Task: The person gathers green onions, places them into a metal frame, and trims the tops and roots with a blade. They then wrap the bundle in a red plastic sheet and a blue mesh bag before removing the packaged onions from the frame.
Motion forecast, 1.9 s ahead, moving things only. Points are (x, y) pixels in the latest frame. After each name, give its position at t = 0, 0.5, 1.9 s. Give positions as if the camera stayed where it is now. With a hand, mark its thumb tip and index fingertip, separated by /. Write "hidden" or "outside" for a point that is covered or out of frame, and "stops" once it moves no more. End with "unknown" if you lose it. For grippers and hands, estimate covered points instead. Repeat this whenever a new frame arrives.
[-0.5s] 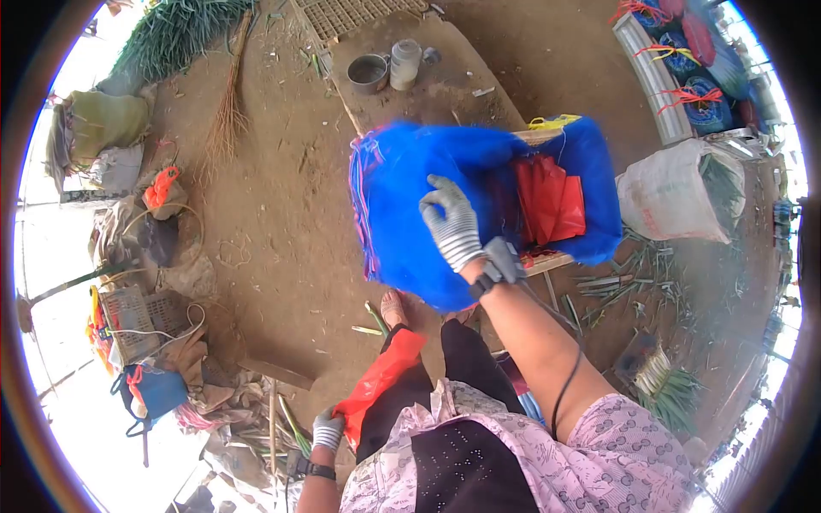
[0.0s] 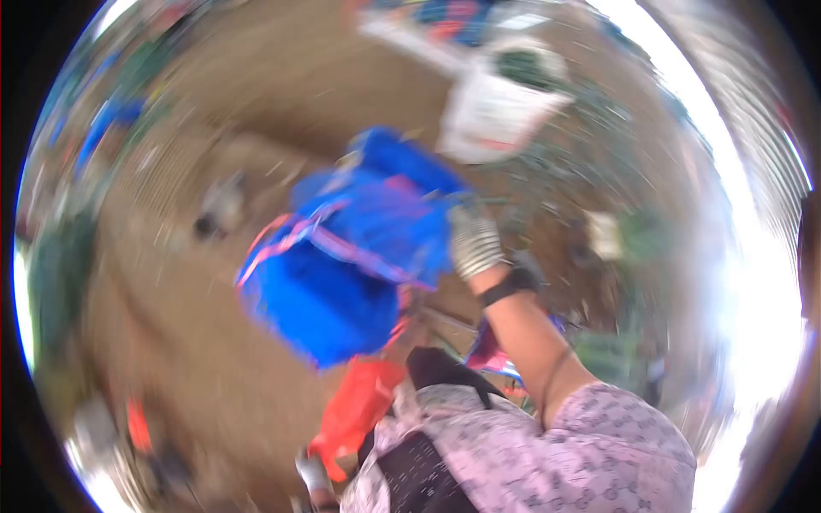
red plastic sheet: (355, 408) (356, 381) (320, 421)
blue mesh bag: (378, 231) (521, 337) (397, 196)
left hand: (316, 450)/(317, 443) (356, 365)/(361, 360) (289, 444)/(292, 436)
right hand: (446, 208)/(437, 203) (538, 353)/(535, 352) (481, 154)/(472, 152)

